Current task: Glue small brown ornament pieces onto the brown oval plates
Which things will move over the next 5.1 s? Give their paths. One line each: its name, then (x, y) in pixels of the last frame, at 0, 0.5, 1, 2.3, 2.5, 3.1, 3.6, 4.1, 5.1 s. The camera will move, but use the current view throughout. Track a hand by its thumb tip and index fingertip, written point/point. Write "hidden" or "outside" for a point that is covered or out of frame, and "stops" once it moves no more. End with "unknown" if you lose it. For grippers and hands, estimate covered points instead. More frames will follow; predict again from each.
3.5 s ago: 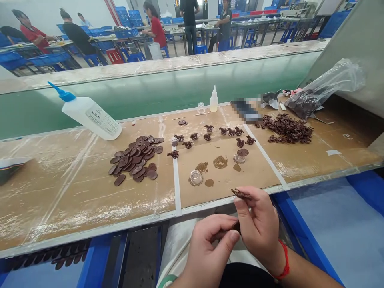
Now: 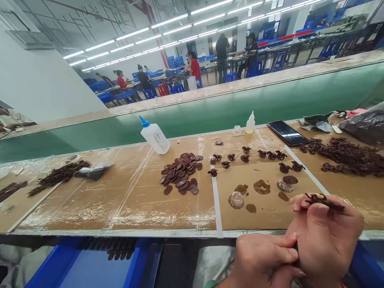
small brown horse ornament: (321, 202) (267, 173) (248, 181) (239, 189) stops
brown oval plate: (296, 250) (235, 229) hidden (207, 215) (206, 214) (206, 214) (206, 213) stops
left hand: outside/(311, 266) (239, 249)/(233, 226) unknown
right hand: (311, 197)/(315, 201) (268, 171)/(263, 176) (249, 183)/(248, 185) (242, 191)/(237, 192) (241, 192)/(238, 193) (241, 191)/(240, 195) (241, 191)/(238, 191) stops

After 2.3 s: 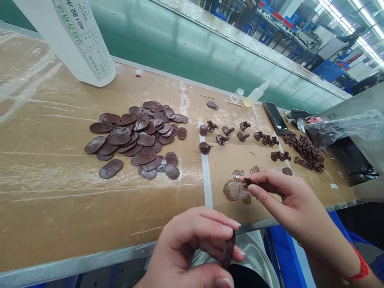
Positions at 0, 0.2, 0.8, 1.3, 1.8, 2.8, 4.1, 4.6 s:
small brown horse ornament: (247, 182) (247, 183) (247, 183) (249, 183) (248, 184) (248, 181) (265, 168) (288, 226)
brown oval plate: (229, 249) (228, 249) (228, 249) (227, 247) (228, 244) (228, 245) (233, 231) (274, 253)
left hand: outside/(232, 241) outside/(233, 240) outside/(230, 238) (239, 287)/(229, 233) (239, 286)/(230, 233) (240, 279)/(231, 231) (237, 249)/(227, 216) (288, 287)/(267, 235)
right hand: (250, 185)/(243, 186) (250, 186)/(242, 186) (250, 186)/(246, 191) (250, 186)/(243, 184) (251, 187)/(243, 184) (248, 186)/(244, 185) (270, 165)/(263, 174) (290, 225)/(283, 227)

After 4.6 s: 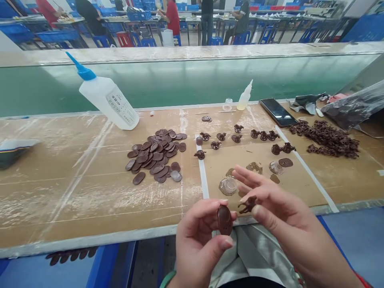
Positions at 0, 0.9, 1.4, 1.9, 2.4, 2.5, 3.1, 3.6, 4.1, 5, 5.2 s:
small brown horse ornament: (248, 205) (243, 223) (241, 223) (243, 226) (248, 230) (248, 231) (250, 236) (259, 241) (270, 246) (282, 247) (287, 249)
brown oval plate: (224, 220) (233, 227) (233, 226) (234, 226) (239, 228) (240, 228) (241, 235) (248, 239) (257, 242) (269, 244) (266, 242)
left hand: (233, 243)/(219, 208) (244, 248)/(229, 213) (245, 250)/(228, 215) (250, 249)/(231, 218) (255, 253)/(236, 225) (255, 254)/(236, 227) (261, 263)/(238, 232) (268, 265)/(246, 240) (277, 271)/(255, 244) (289, 275)/(267, 244) (284, 275)/(262, 243)
right hand: (248, 204)/(245, 207) (244, 227)/(242, 230) (244, 228)/(241, 229) (246, 227)/(240, 232) (258, 230)/(243, 228) (257, 230)/(243, 228) (258, 234)/(246, 234) (265, 240)/(258, 244) (277, 243)/(271, 249) (288, 245)/(284, 248) (294, 249)/(285, 251)

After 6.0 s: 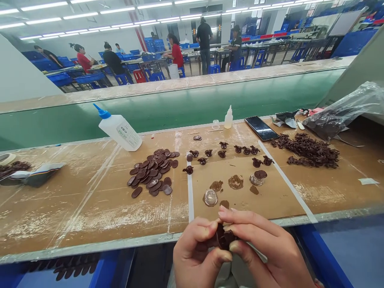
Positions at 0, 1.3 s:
left hand: (229, 258)/(216, 236) (233, 255)/(220, 230)

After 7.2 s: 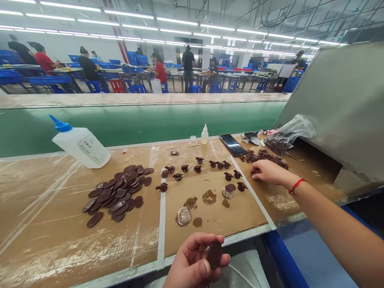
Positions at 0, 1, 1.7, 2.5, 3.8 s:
brown oval plate: (214, 254) (166, 273) stops
small brown horse ornament: (254, 171) (193, 209) (188, 211) (191, 211) (187, 209)
left hand: (209, 265)/(211, 240) outside/(166, 257) outside/(165, 257) outside/(167, 255) outside/(167, 255)
right hand: (248, 169)/(250, 170) (195, 211)/(192, 216) (190, 214)/(189, 219) (191, 213)/(192, 217) (188, 211)/(189, 215)

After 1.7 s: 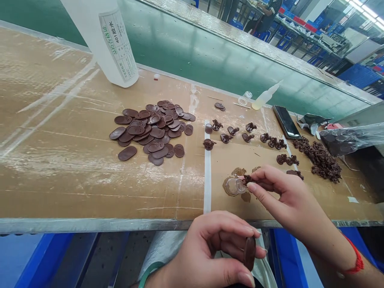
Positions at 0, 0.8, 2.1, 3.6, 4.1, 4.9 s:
brown oval plate: (250, 253) (249, 251) (250, 250) (266, 251) (287, 260) (292, 259)
small brown horse ornament: (247, 179) (249, 180) (247, 177) (283, 238) (287, 248) (294, 254)
left hand: outside/(255, 237) outside/(256, 234) outside/(253, 233) (278, 281)/(263, 233) outside/(286, 246) outside/(290, 244)
right hand: (250, 184)/(249, 189) (251, 184)/(249, 187) (249, 180)/(248, 185) (282, 240)/(276, 241) (286, 253)/(281, 252) (292, 259)/(291, 254)

